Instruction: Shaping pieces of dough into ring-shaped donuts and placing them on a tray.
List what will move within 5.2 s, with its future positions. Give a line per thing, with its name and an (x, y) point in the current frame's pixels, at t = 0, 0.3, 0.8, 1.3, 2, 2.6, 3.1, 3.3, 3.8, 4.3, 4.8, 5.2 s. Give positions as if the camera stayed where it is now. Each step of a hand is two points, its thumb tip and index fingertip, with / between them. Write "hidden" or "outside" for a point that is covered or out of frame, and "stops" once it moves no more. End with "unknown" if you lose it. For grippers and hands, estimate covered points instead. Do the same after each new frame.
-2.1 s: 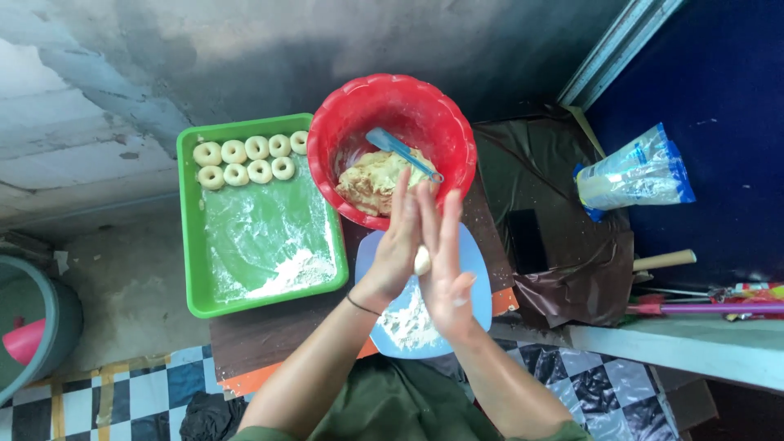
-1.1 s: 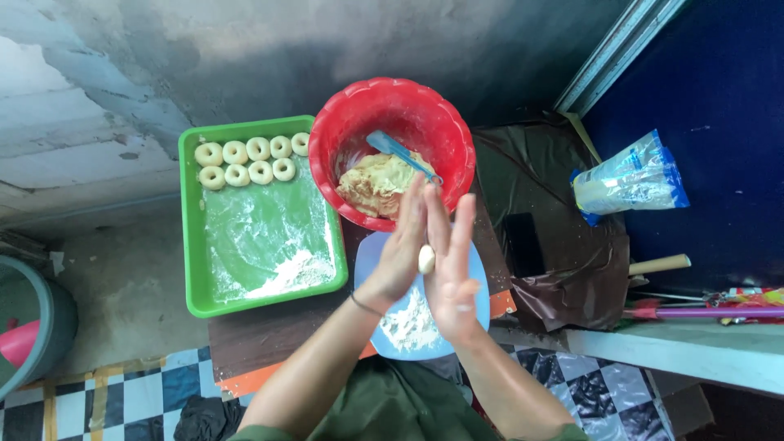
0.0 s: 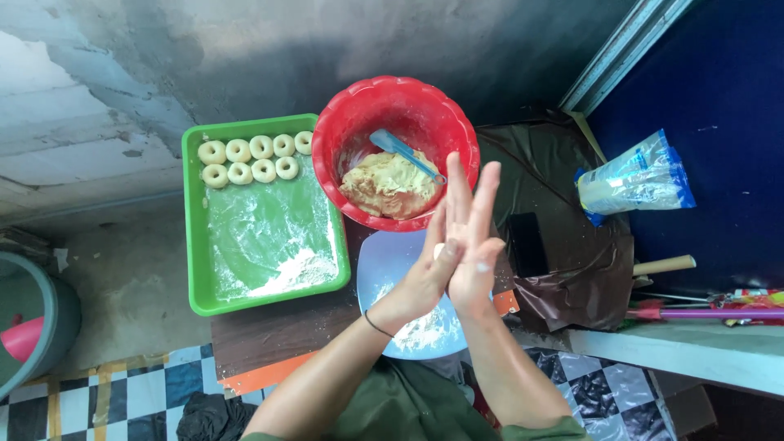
small piece of pale dough: (442, 255) (439, 255) (434, 254) (437, 257) (442, 262) (454, 261) (445, 264) (442, 265) (465, 258) (455, 259) stops
left hand: (458, 228)/(437, 182) (443, 221)/(447, 182) (432, 207)/(428, 169) (450, 221)/(436, 179) (440, 211)/(440, 178) (452, 215)/(445, 178) (458, 213)/(448, 172) (444, 206)/(435, 159) (443, 195)/(442, 165) (454, 210)/(447, 171) (456, 210)/(440, 170) (456, 207)/(442, 162)
right hand: (493, 270)/(480, 179) (497, 273)/(492, 177) (495, 269)/(479, 178) (494, 245)/(485, 168) (499, 282)/(492, 181) (519, 266)/(509, 173) (506, 251)/(506, 167) (510, 278)/(498, 179) (530, 250)/(520, 158) (515, 257)/(498, 170) (529, 260)/(514, 169) (533, 263)/(510, 174)

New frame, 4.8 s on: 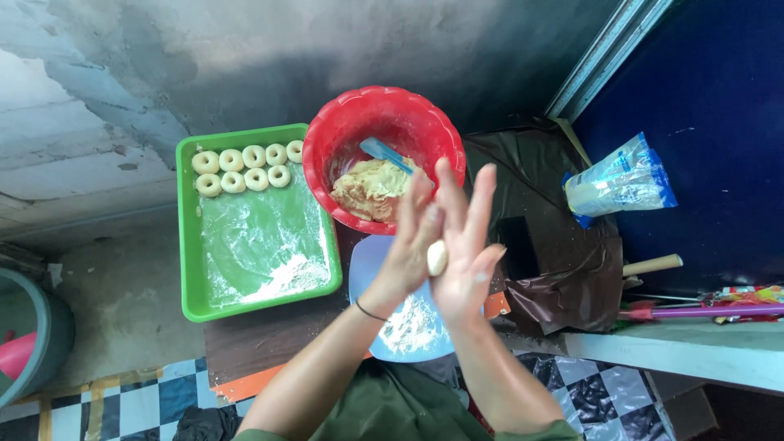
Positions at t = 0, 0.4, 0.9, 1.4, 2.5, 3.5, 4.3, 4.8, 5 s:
small piece of pale dough: (436, 257) (435, 255) (443, 261) (434, 261) hidden hidden (378, 312) (388, 332) (394, 340)
left hand: (436, 210)/(421, 173) (436, 207)/(422, 165) (446, 215)/(436, 178) (436, 210)/(426, 171) (444, 230)/(443, 201) (417, 287)/(453, 280) (372, 276)/(394, 266) (380, 307)/(392, 270) (375, 311)/(398, 276)
right hand: (501, 251)/(487, 167) (505, 254)/(483, 172) (502, 246)/(490, 164) (489, 251)/(475, 172) (484, 248)/(487, 167) (393, 307)/(401, 230) (445, 287)/(445, 317) (395, 343)/(402, 306) (385, 348)/(394, 317)

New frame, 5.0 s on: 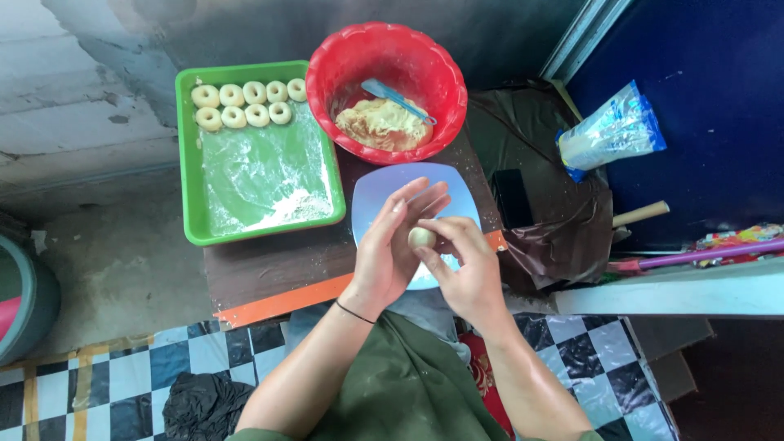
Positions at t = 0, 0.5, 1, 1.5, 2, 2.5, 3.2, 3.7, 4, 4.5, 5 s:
small piece of pale dough: (421, 239) (431, 249) (441, 259) (442, 257) (433, 252) (413, 230) (405, 211) (412, 211) (415, 213) (417, 224) (430, 231)
left hand: (405, 208)/(424, 180) (429, 251)/(432, 232) (441, 265)/(436, 246) (441, 264)/(439, 246) (430, 250)/(428, 230) (415, 239)/(411, 221) (398, 218)/(401, 206) (406, 220)/(408, 211) (410, 219)/(410, 208) (421, 226)/(420, 206) (418, 228)/(426, 211)
right hand: (413, 247)/(421, 219) (433, 261)/(436, 232) (439, 269)/(441, 244) (448, 258)/(448, 242) (434, 243)/(435, 231) (424, 232)/(421, 223) (434, 239)/(434, 236) (436, 217)/(416, 204) (448, 218)/(445, 216) (435, 235)/(425, 221) (427, 239)/(428, 232)

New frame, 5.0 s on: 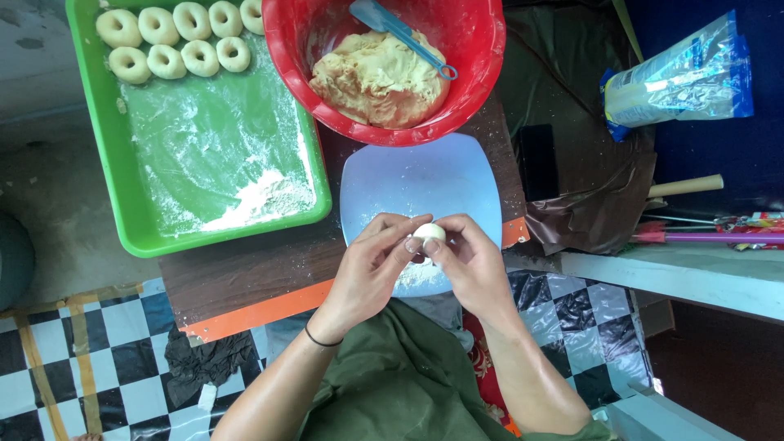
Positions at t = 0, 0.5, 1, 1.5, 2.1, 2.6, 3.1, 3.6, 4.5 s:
small piece of pale dough: (429, 238) (431, 234) (429, 231) (430, 232) (425, 227) (423, 228) (426, 227) (418, 224) (428, 253)
left hand: (414, 241)/(425, 214) (411, 238)/(423, 215) (414, 240)/(423, 215) (415, 239)/(424, 217) (413, 236)/(417, 214) (411, 236)/(414, 216) (396, 223)/(408, 210) (405, 227)/(411, 210) (417, 260)/(426, 249)
right hand: (425, 246)/(426, 233) (427, 242)/(429, 232) (427, 243)/(428, 235) (425, 242)/(427, 235) (422, 234)/(423, 228) (421, 232)/(418, 227) (423, 232)/(422, 228) (429, 232)/(431, 202) (430, 258)/(429, 235)

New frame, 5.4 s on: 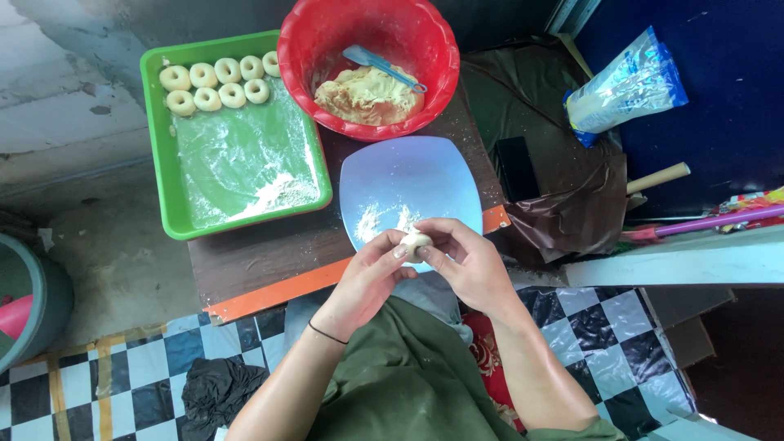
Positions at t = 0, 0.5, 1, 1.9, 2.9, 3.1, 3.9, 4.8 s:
small piece of pale dough: (414, 246) (414, 247) (413, 252) (387, 217) (409, 217) (413, 217) (406, 223) (407, 213)
left hand: (408, 246)/(418, 245) (407, 247)/(415, 253) (418, 254)/(416, 264) (376, 194)/(405, 191) (397, 190)/(414, 205) (393, 199)/(420, 200) (399, 222)/(405, 201) (383, 205)/(401, 195)
right hand: (421, 253)/(418, 230) (420, 253)/(416, 230) (419, 253)/(415, 231) (396, 228)/(390, 215) (405, 252)/(391, 222) (420, 236)/(409, 222) (413, 229)/(412, 213) (410, 222)/(415, 205)

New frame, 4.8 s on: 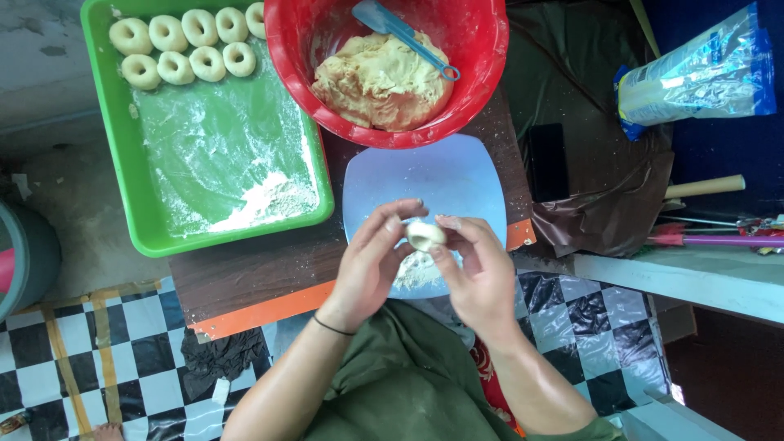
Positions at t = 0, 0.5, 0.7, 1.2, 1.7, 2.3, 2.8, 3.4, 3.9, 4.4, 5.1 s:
small piece of pale dough: (425, 235) (405, 245) (407, 245) hidden hidden hidden hidden hidden (552, 255) (493, 244) (406, 248)
left hand: (396, 223)/(418, 206) (399, 210)/(427, 222) (402, 209)/(425, 221) (413, 210)/(434, 232) (404, 216)/(429, 234) (421, 221)/(441, 239) (478, 208)/(489, 235) (505, 197)/(511, 228) (541, 206)/(595, 190) (500, 258)/(491, 218) (403, 270)/(403, 211)
right hand: (428, 248)/(435, 226) (417, 260)/(403, 250) (409, 282)/(400, 249) (414, 285)/(400, 246) (414, 289)/(402, 252) (400, 299)/(401, 262) (459, 279)/(456, 248) (482, 296)/(480, 234) (571, 267)/(579, 228) (493, 246)/(501, 218) (410, 260)/(414, 230)

